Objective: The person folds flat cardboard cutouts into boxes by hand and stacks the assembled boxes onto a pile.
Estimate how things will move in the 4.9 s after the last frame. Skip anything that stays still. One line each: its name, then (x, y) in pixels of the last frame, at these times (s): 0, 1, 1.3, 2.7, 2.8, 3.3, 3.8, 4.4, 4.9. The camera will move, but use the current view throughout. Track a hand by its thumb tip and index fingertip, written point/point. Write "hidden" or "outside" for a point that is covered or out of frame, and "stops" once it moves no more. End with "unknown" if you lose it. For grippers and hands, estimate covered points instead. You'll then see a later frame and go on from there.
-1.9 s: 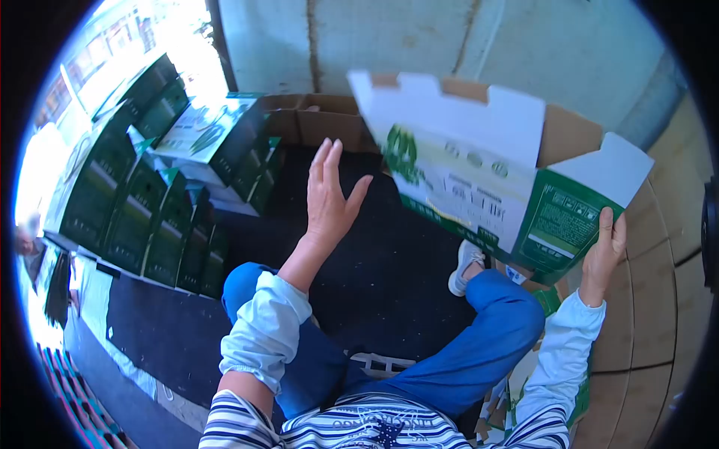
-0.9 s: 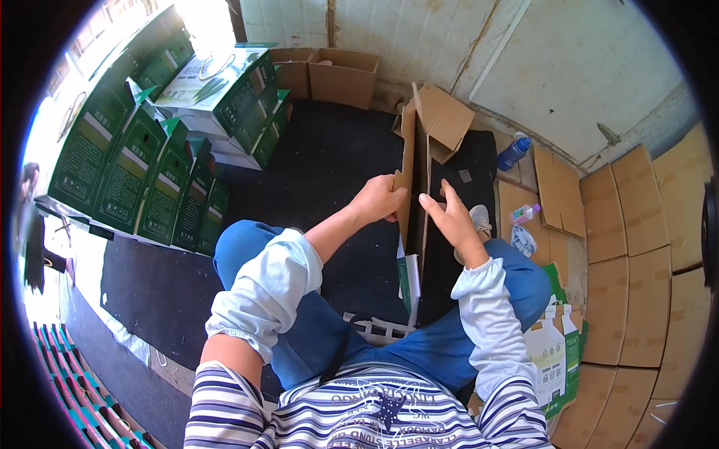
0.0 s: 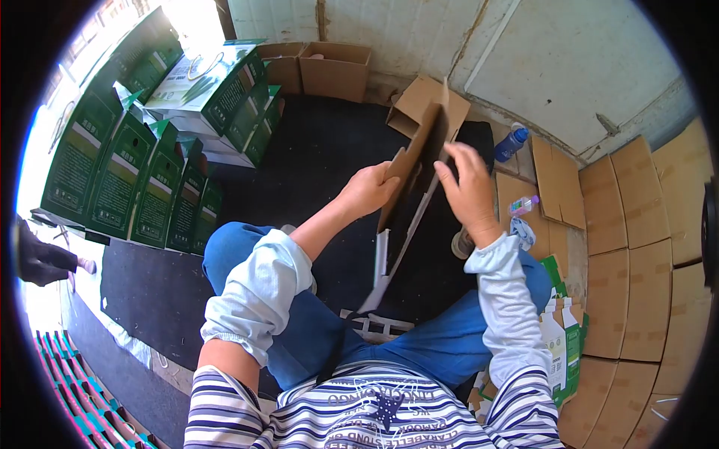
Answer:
green and white cardboard gift box: (411, 196) (434, 199) (437, 177) (424, 186) (424, 186) (423, 186) (421, 187) (427, 185) (428, 192)
left hand: (396, 178)/(397, 173) (291, 89)/(301, 90) (371, 127)/(338, 114) (398, 207)/(404, 165) (400, 204)/(404, 164) (409, 206)/(405, 172) (409, 202)/(402, 176) (417, 247)/(439, 231) (454, 274)/(441, 244)
right hand: (437, 165)/(449, 147) (480, 168)/(488, 171) (478, 160)/(487, 177) (417, 254)/(426, 244) (420, 270)/(428, 263) (422, 267)/(430, 259) (419, 240)/(428, 225) (458, 119)/(478, 105) (467, 154)/(471, 152)

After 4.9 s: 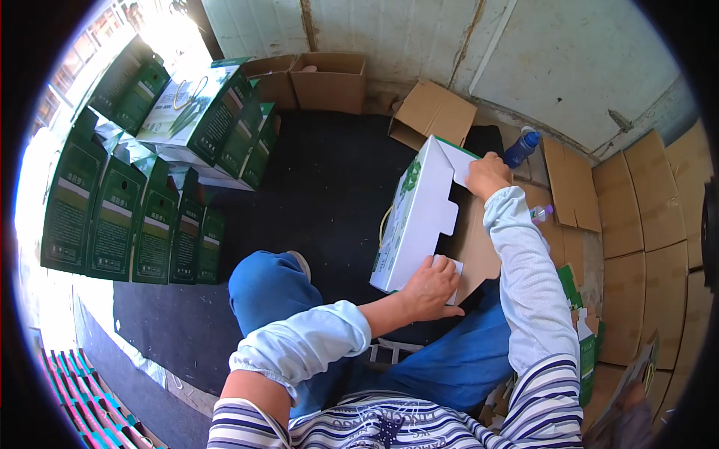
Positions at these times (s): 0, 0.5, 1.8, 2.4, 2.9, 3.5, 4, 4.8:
green and white cardboard gift box: (433, 221) (435, 223) (420, 214) (414, 218) (425, 257) (435, 180) (416, 240) (416, 233)
left hand: (460, 312)/(446, 280) (426, 292)/(426, 284) (390, 251)/(390, 226) (360, 205)/(333, 188) (346, 220)/(356, 233) (315, 195)/(324, 193) (342, 222)/(342, 216) (355, 233)/(347, 222)
right hand: (474, 174)/(479, 170) (484, 197)/(500, 203) (449, 240)/(448, 212) (485, 193)/(494, 184) (499, 208)/(490, 219) (529, 200)/(512, 198) (490, 229)/(485, 223) (484, 224)/(488, 218)

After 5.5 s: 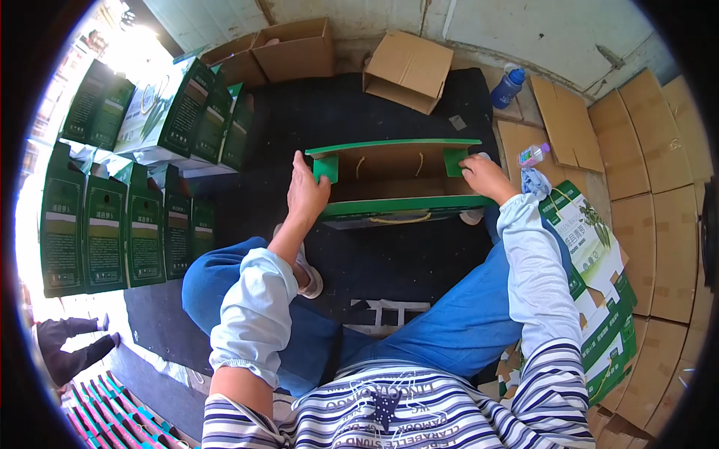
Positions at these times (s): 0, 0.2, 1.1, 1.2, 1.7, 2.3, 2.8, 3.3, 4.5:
left hand: (322, 176)/(300, 152) (329, 171)/(306, 145) (334, 173)/(319, 160) (332, 176)/(317, 162) (336, 182)/(313, 168) (319, 184)/(309, 170) (321, 188)/(318, 187) (320, 177)/(309, 178) (334, 193)/(311, 165)
right hand: (464, 171)/(462, 164) (464, 168)/(461, 164) (466, 164)/(466, 155) (465, 165)/(466, 155) (467, 175)/(468, 160) (461, 176)/(453, 150) (455, 182)/(442, 143) (447, 183)/(444, 151) (462, 202)/(459, 188)

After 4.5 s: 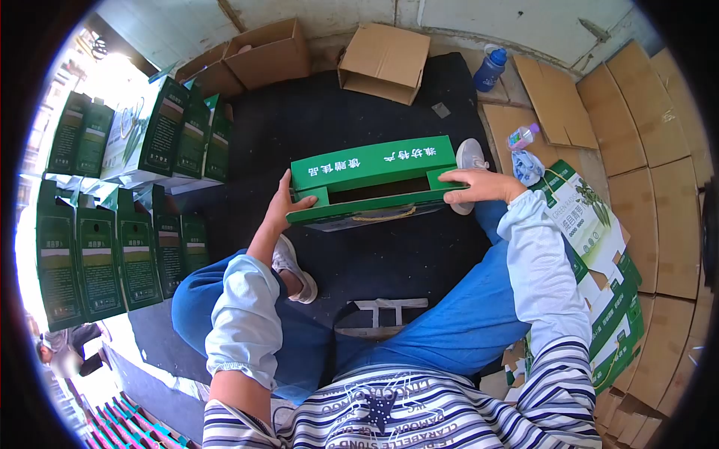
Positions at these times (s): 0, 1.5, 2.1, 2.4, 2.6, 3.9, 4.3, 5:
green and white cardboard gift box: (376, 182) (370, 208) (363, 197) (297, 123) (199, 90) (119, 117) stops
left hand: (315, 198)/(289, 171) (303, 183)/(292, 179) (325, 228)/(333, 233) (258, 180)/(248, 181) (147, 172)/(135, 168) (100, 193)/(102, 164) (120, 156)/(112, 142) (260, 70)/(261, 63)
right hand: (446, 196)/(443, 180) (433, 166)/(433, 168) (431, 158)/(428, 165) (407, 108)/(395, 112) (298, 51)/(283, 60) (106, 119)/(129, 83) (161, 187)/(167, 169) (574, 262)/(573, 246)

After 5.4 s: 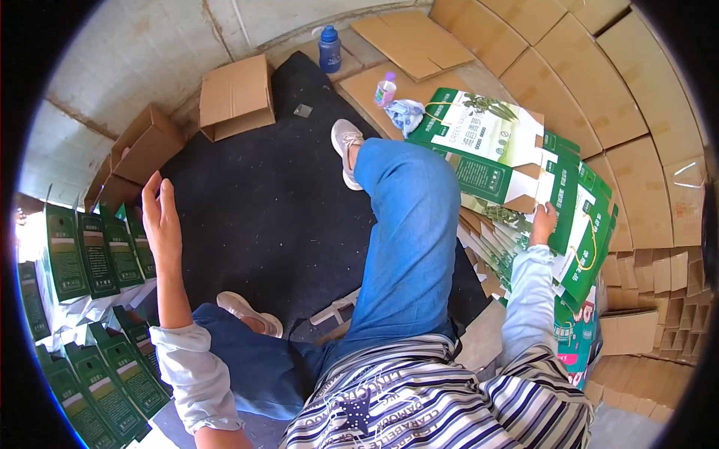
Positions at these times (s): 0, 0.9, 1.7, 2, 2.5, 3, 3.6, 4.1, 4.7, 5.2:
green and white cardboard gift box: (481, 146) (490, 138) (498, 83) (422, 36) (284, 181) (246, 225) (236, 211) (244, 192) (253, 225) (238, 216)
left hand: (162, 183)/(157, 172) (179, 195)/(169, 184) (185, 200)/(180, 191) (183, 205)/(177, 195) (156, 242)/(121, 209) (216, 306)/(218, 268) (204, 275)/(202, 266) (212, 260)/(211, 250) (198, 255)/(177, 228) (208, 265)/(178, 236)
right hand: (538, 204)/(545, 201) (539, 170)/(536, 165) (589, 148)/(577, 132) (562, 99)/(542, 84) (324, 129)/(299, 126) (196, 125)/(193, 125) (135, 200)/(77, 190) (225, 235)/(219, 196) (239, 215)/(248, 210) (216, 178)/(228, 169)

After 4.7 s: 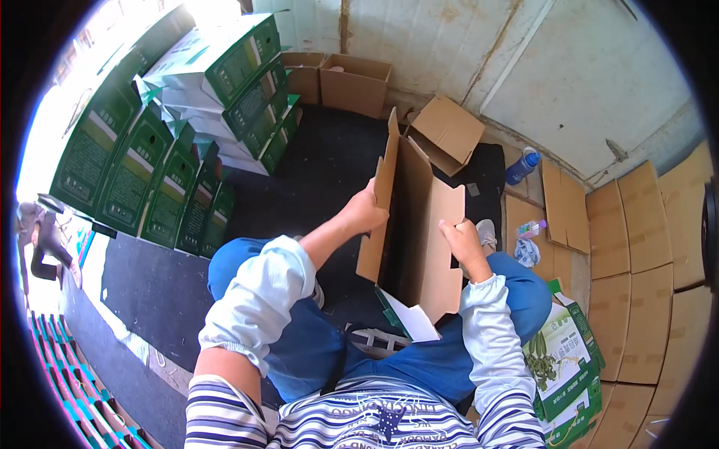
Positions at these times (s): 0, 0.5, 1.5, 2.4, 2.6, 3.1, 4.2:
green and white cardboard gift box: (413, 230) (409, 212) (405, 218) (415, 222) (418, 223) (412, 219) (424, 240)
left hand: (384, 208)/(385, 175) (385, 222)/(389, 182) (385, 222)/(392, 183) (396, 238)/(397, 207) (401, 237)/(394, 212) (400, 271)/(417, 245) (397, 276)/(391, 263)
right hand: (443, 222)/(442, 223) (444, 184)/(448, 185) (413, 285)/(420, 273) (421, 278)/(426, 268) (410, 276)/(417, 261) (451, 159)/(462, 143) (487, 190)/(487, 213)

